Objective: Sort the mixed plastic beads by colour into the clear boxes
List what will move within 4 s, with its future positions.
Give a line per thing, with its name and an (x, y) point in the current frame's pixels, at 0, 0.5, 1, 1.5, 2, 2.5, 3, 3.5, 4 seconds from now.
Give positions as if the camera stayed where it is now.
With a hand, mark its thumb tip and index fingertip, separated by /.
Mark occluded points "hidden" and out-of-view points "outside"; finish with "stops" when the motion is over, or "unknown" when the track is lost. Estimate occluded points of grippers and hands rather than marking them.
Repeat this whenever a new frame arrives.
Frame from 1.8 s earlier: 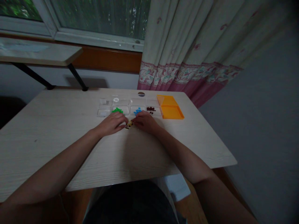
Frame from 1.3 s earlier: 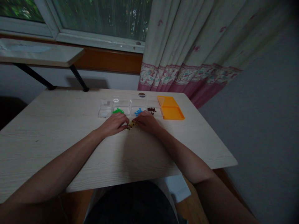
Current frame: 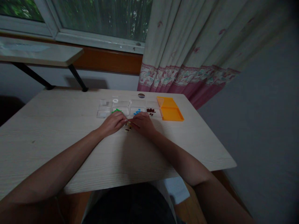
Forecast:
pinch of brown beads: (128, 120) (128, 119) (146, 110) (153, 109) hidden hidden hidden hidden hidden
pinch of brown beads: hidden hidden hidden hidden (127, 125) (127, 125) (128, 120) (129, 120) (135, 114)
right hand: (130, 124)/(128, 121) (129, 122)/(128, 121) (147, 109)/(146, 110) (154, 107)/(153, 107) (153, 107)/(151, 107) (149, 108)/(148, 109) (133, 122)/(132, 119) (131, 123)/(129, 122) (138, 116)/(136, 115)

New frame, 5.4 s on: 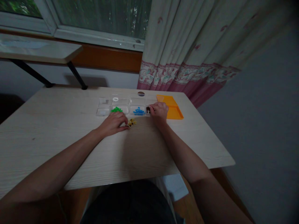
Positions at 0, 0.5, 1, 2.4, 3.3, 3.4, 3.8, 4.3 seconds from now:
pinch of brown beads: (128, 128) (127, 124) (127, 124) (128, 119) (129, 119) (133, 115) (151, 107) hidden
left hand: (128, 128)/(127, 124) (128, 125)/(125, 122) (127, 126)/(126, 122) (127, 120)/(126, 122) (126, 119)/(126, 121) (126, 118)/(125, 121) (126, 119)/(125, 122) (129, 124)/(131, 121)
right hand: (150, 106)/(149, 107) (150, 107)/(149, 107) (150, 107)/(148, 108) (131, 123)/(129, 120) (132, 121)/(129, 121) (136, 116)/(134, 116) (152, 106)/(151, 107) (150, 107)/(149, 107)

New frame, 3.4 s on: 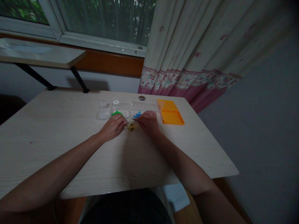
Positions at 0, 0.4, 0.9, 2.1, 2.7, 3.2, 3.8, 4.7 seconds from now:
pinch of brown beads: (134, 119) (152, 111) hidden hidden hidden hidden hidden hidden
pinch of brown beads: hidden hidden (131, 126) (131, 126) (128, 120) (129, 121) (150, 111) hidden
left hand: (127, 123)/(126, 125) (127, 124)/(126, 126) (129, 128)/(131, 126) (132, 129)/(130, 129) (128, 119)/(126, 123) (129, 120)/(128, 125) (129, 120)/(131, 121) (130, 126)/(132, 124)
right hand: (137, 120)/(134, 121) (153, 111)/(152, 111) (151, 112)/(150, 112) (145, 113)/(145, 114) (130, 124)/(129, 121) (131, 124)/(129, 123) (151, 111)/(150, 111) (146, 113)/(145, 113)

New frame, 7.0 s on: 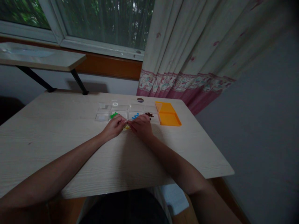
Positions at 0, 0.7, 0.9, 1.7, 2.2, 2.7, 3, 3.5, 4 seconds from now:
pinch of brown beads: (128, 122) (142, 113) (148, 112) hidden hidden hidden hidden hidden hidden
left hand: (126, 121)/(124, 125) (127, 122)/(130, 121) (127, 122)/(129, 121) (129, 128)/(131, 124) (127, 127)/(129, 125) (128, 129)/(130, 124) (128, 128)/(130, 126) stops
right hand: (129, 124)/(128, 124) (143, 114)/(142, 113) (149, 113)/(148, 112) (147, 114)/(145, 113) (145, 115)/(144, 113) (143, 116)/(141, 115) stops

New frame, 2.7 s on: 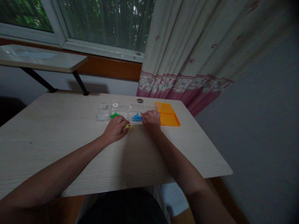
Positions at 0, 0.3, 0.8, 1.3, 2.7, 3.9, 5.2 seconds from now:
pinch of brown beads: (129, 126) (128, 127) (128, 128) (127, 128) (127, 122) (127, 121) (149, 113)
left hand: (128, 129)/(129, 124) (128, 128)/(129, 126) (127, 128)/(128, 127) (127, 127)/(128, 127) (126, 120)/(126, 123) (126, 119)/(127, 123) (123, 121)/(126, 120)
right hand: (142, 117)/(141, 115) (142, 117)/(141, 115) (143, 117)/(141, 115) (142, 117)/(141, 116) (128, 125)/(126, 122) (132, 125)/(128, 124) (151, 113)/(150, 112)

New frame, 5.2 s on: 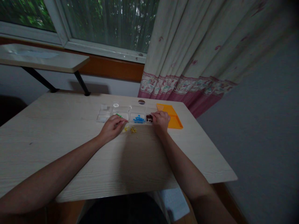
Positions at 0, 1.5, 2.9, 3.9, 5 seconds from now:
pinch of pale yellow beads: (126, 129) (126, 129) (125, 123) (106, 111) hidden
pinch of golden yellow beads: (134, 131) (134, 131) (131, 129) (134, 123) (140, 121)
left hand: (124, 122)/(127, 121) (128, 133)/(125, 129) (124, 122)/(122, 126) (105, 110)/(105, 111) (109, 116)/(105, 117)
right hand: (153, 115)/(151, 114) (139, 122)/(137, 122) (132, 130)/(131, 130) (135, 124)/(133, 124) (139, 121)/(140, 121)

